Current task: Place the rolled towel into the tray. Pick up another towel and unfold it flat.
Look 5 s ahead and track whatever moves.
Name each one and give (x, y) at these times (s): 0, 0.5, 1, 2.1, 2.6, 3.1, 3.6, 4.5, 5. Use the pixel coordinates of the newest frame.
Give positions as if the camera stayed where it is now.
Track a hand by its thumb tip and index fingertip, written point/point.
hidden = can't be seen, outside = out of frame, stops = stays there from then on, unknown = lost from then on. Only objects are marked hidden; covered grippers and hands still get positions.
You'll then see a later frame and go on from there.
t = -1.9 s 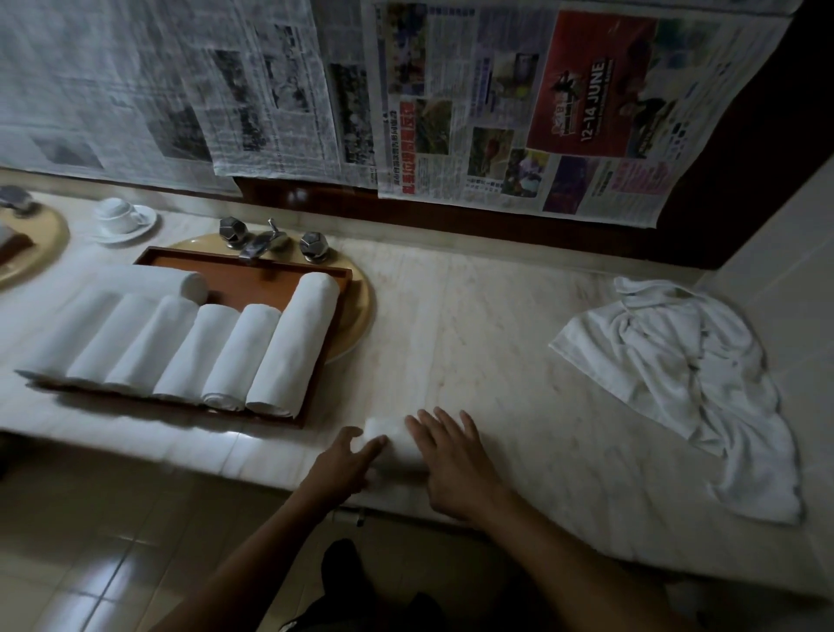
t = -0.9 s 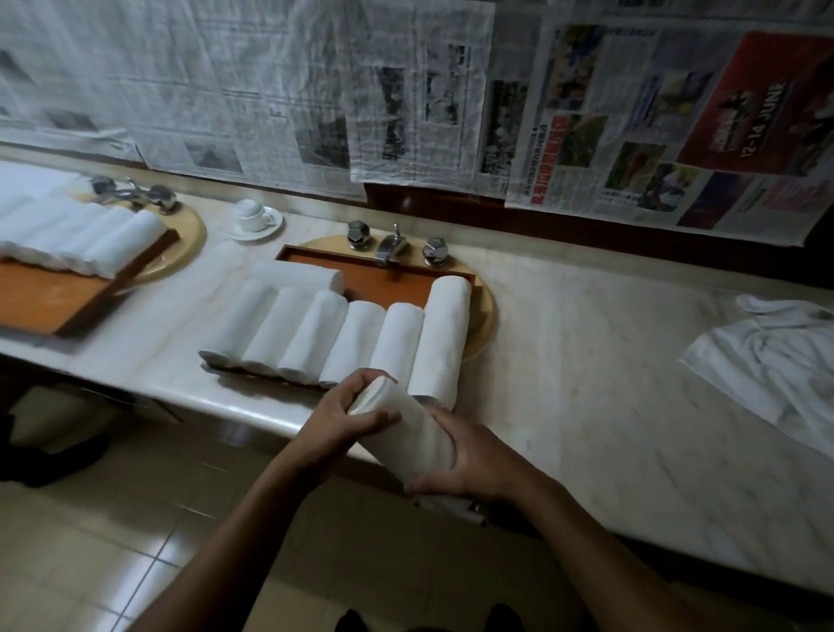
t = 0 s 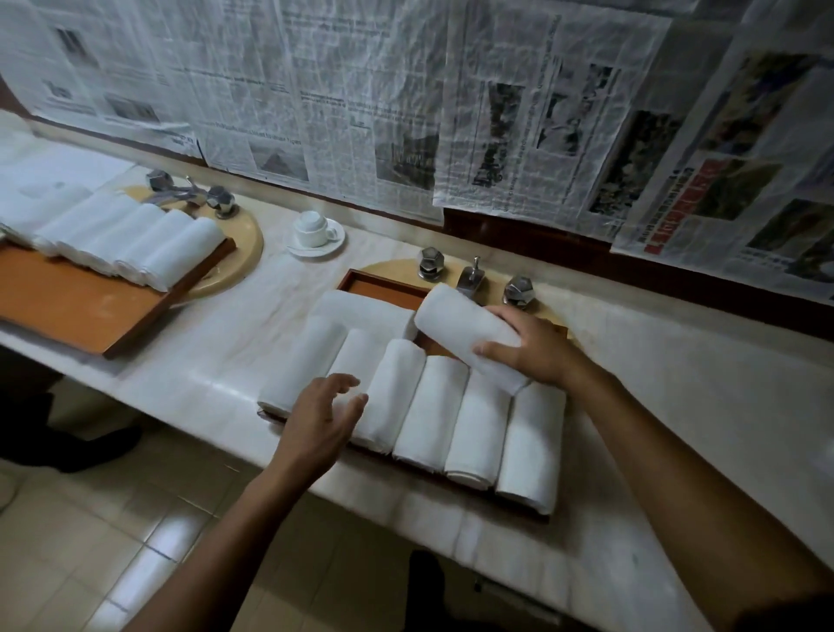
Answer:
left hand: (363, 393)/(360, 383) (375, 399)/(366, 379) (363, 394)/(362, 367) (381, 392)/(386, 365) (595, 495)/(599, 465) (826, 591)/outside outside outside outside
right hand: (471, 346)/(481, 312) (466, 332)/(462, 331) (458, 345)/(457, 328) (493, 406)/(505, 385) (722, 600)/(723, 569) outside outside outside outside

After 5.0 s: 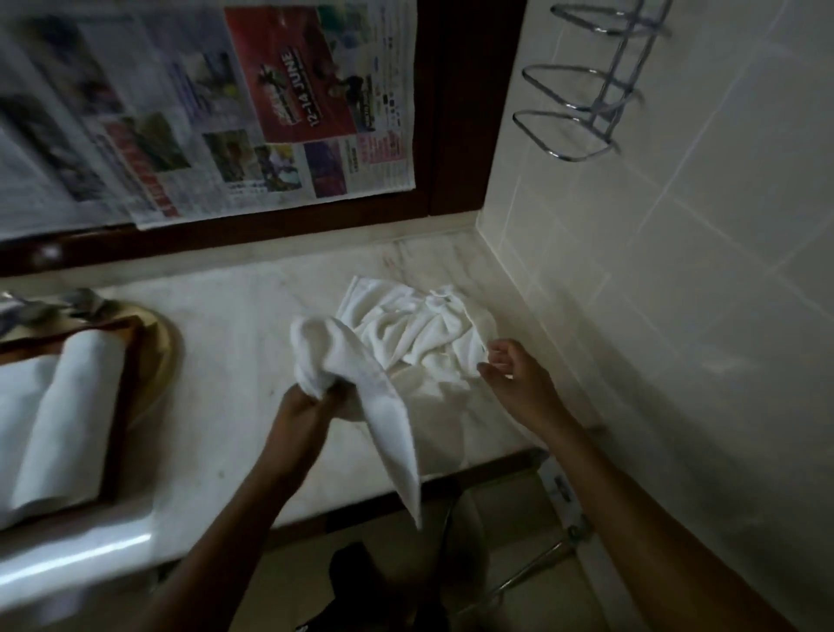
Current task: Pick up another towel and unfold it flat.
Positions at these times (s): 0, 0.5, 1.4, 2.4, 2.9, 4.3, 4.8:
white hand towel: (378, 397) (262, 476) (242, 493) (148, 591) (172, 584) (275, 367) (283, 370)
crumpled white towel: (414, 326) (359, 338) (478, 309) stops
left hand: (347, 378)/(354, 376) (127, 420)/(142, 415) (241, 452)/(236, 439) outside outside (164, 235)/(159, 237) (241, 287)/(230, 266)
right hand: (477, 364)/(486, 346) (379, 374)/(385, 352) (340, 507)/(320, 491) (274, 524)/(301, 530) (344, 491)/(307, 499) (323, 222)/(322, 224) (280, 287)/(288, 259)

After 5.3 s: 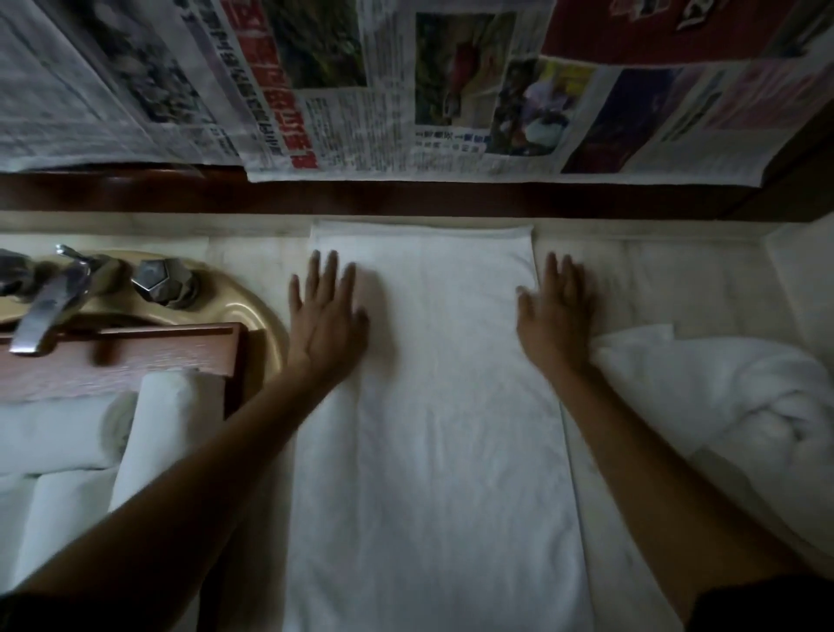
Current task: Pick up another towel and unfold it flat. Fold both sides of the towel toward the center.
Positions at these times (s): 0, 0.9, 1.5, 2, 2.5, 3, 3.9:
white hand towel: (437, 437) (431, 475) (431, 475) (431, 475) (431, 475) (431, 475) (448, 488)
crumpled white towel: (736, 417) (736, 417) (736, 417) (736, 417) (760, 397) (705, 332) (705, 332)
left hand: (361, 304)/(346, 261) (335, 534)/(318, 481) outside/(359, 584) outside/(355, 586) (435, 565)/(414, 528) (579, 515)/(539, 454) (582, 486)/(571, 471)
right hand: (522, 291)/(552, 261) (557, 463)/(575, 422) (496, 621)/(510, 560) (510, 624)/(521, 554) (650, 443)/(657, 399) (562, 318)/(568, 277) (575, 269)/(555, 271)

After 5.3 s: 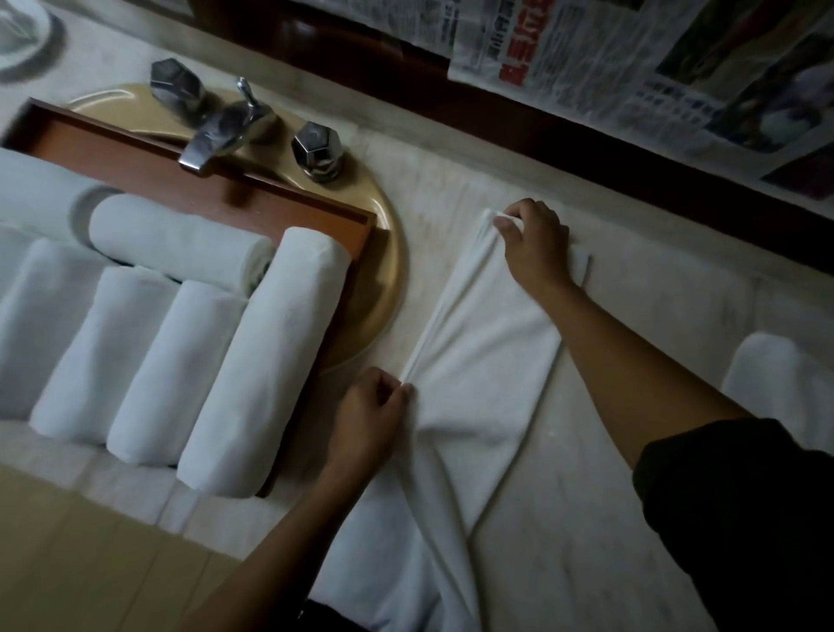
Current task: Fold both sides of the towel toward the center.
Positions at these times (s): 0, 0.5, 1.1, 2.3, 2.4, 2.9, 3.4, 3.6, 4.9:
white hand towel: (456, 417) (454, 417) (451, 417) (428, 437) (421, 451) (424, 440) (410, 468) (397, 497) (442, 520)
left hand: (411, 381)/(402, 397) (410, 380)/(404, 394) (388, 433)/(366, 453) (307, 555)/(305, 582) (304, 564)/(305, 589) (285, 559)/(279, 566) outside outside (359, 611)/outside
right hand: (502, 219)/(509, 225) (495, 244)/(490, 245) (478, 304)/(471, 273) (422, 407)/(408, 364) (423, 409)/(409, 365) (390, 467)/(377, 415) (371, 522)/(354, 464) (370, 519)/(354, 462) (448, 626)/outside

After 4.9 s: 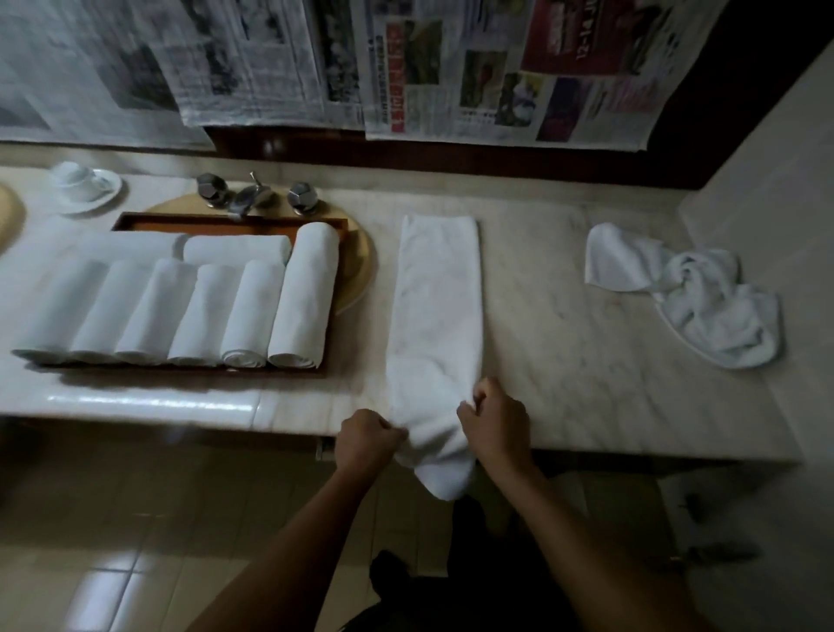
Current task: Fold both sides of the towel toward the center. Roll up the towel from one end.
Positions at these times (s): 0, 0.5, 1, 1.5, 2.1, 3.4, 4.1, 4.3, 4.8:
white hand towel: (437, 345) (438, 343) (441, 346) (438, 335) (435, 317) (433, 310) (426, 316) stops
left hand: (405, 430)/(394, 446) (403, 419)/(395, 433) (402, 418)/(395, 396) (427, 396)/(425, 367) (435, 350)/(423, 337) (409, 341)/(405, 327) (386, 364)/(371, 357) (384, 401)/(372, 375) (375, 405)/(367, 386)
right hand: (461, 407)/(477, 412) (464, 406)/(473, 413) (466, 396)/(495, 383) (459, 352)/(461, 335) (422, 255)/(419, 234) (451, 300)/(456, 271) (459, 381)/(479, 375) (456, 404)/(466, 406) (456, 407)/(466, 416)

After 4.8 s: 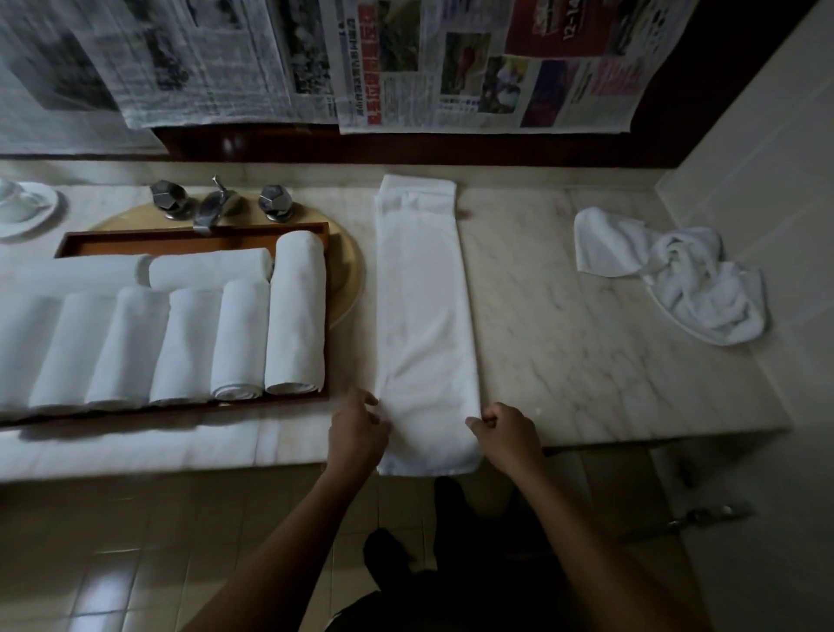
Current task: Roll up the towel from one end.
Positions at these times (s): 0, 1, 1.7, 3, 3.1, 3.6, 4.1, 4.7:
white hand towel: (425, 328) (428, 323) (426, 317) (432, 296) (427, 287) (433, 298) (434, 321) (436, 319)
left hand: (386, 424)/(375, 405) (406, 435)/(408, 419) (435, 414)/(425, 375) (460, 385)/(454, 349) (456, 378)/(452, 345) (410, 408)/(411, 382) (396, 469)/(417, 446) (401, 431)/(401, 426)
right hand: (469, 417)/(479, 423) (462, 362)/(450, 338) (376, 255)/(369, 236) (403, 249)/(396, 230) (425, 276)/(421, 258) (483, 397)/(483, 371) (489, 471)/(474, 440) (484, 420)/(484, 417)

